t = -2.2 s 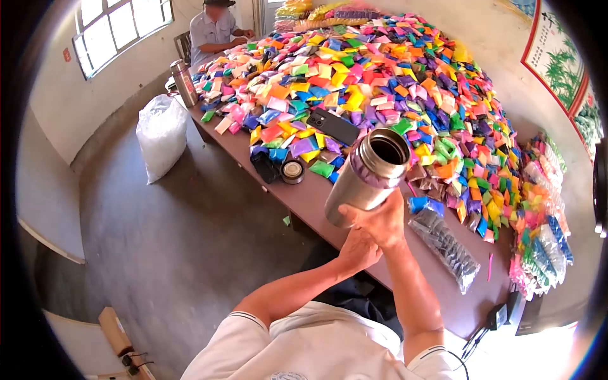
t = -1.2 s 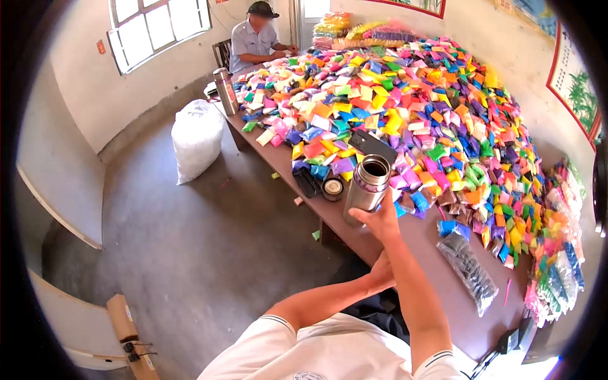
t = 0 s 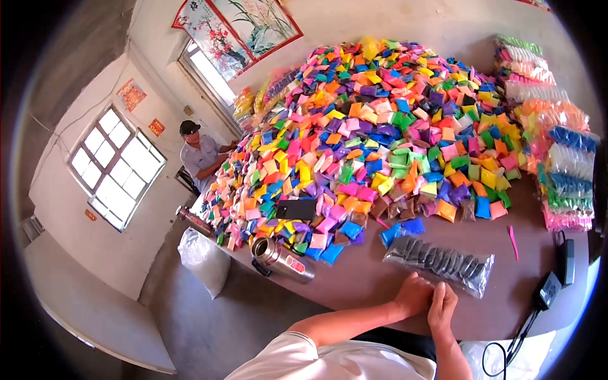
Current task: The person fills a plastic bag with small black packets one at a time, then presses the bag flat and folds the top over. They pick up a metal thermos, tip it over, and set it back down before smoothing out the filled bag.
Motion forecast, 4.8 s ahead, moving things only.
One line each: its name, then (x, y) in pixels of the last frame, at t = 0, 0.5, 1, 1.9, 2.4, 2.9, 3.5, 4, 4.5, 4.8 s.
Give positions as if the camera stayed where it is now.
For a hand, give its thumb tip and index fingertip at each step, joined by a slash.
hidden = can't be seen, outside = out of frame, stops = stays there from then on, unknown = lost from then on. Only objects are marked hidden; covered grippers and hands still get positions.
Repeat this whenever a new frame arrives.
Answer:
clear bag of black packets: (439, 261) (439, 261) (439, 261) (433, 265) (449, 292) (431, 301) (407, 314) (403, 307) (408, 315) (406, 316)
left hand: (434, 294)/(429, 296) (431, 296)/(428, 295) (432, 307)/(424, 307) (428, 307)/(419, 309) (423, 312)/(411, 314) (372, 317)/(376, 331) (338, 323)/(350, 338) (345, 324)/(358, 337) (357, 320)/(365, 328) (355, 320)/(361, 333)
right hand: (442, 282)/(433, 297) (426, 287)/(428, 298) (431, 292)/(434, 303) (442, 258)/(450, 249) (459, 286)/(465, 289) (443, 305)/(463, 294) (445, 283)/(473, 264) (443, 276)/(453, 268) (455, 298)/(466, 291) (464, 298)/(469, 293)

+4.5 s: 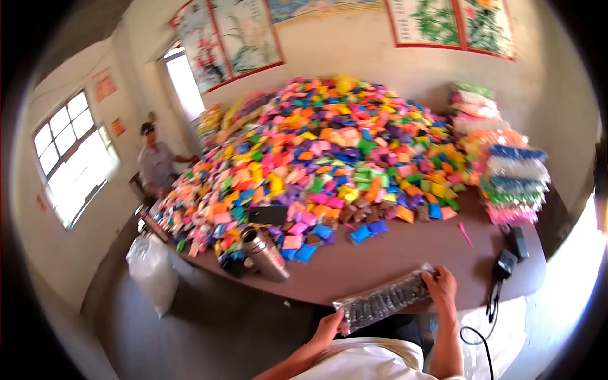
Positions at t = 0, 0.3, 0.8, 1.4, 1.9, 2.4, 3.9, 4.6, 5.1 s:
clear bag of black packets: (386, 300) (385, 300) (385, 299) (390, 288) (390, 277) stops
left hand: (339, 310)/(347, 319) (340, 307)/(346, 322) (341, 306)/(342, 323) (348, 291)/(344, 307) (348, 273)/(342, 285) (347, 279)/(342, 287) (346, 277)/(342, 282) (344, 275)/(342, 282) (350, 269)/(345, 278)
right hand: (427, 274)/(434, 269) (434, 274)/(436, 272) (436, 272)/(437, 276) (440, 268)/(441, 270) stops

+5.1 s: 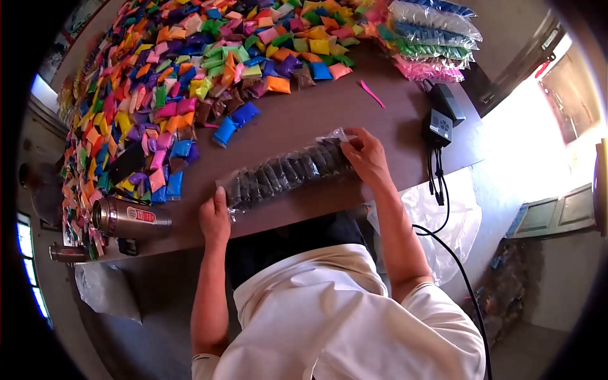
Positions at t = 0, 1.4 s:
right hand: (346, 144)/(348, 134) (306, 198)/(303, 193)

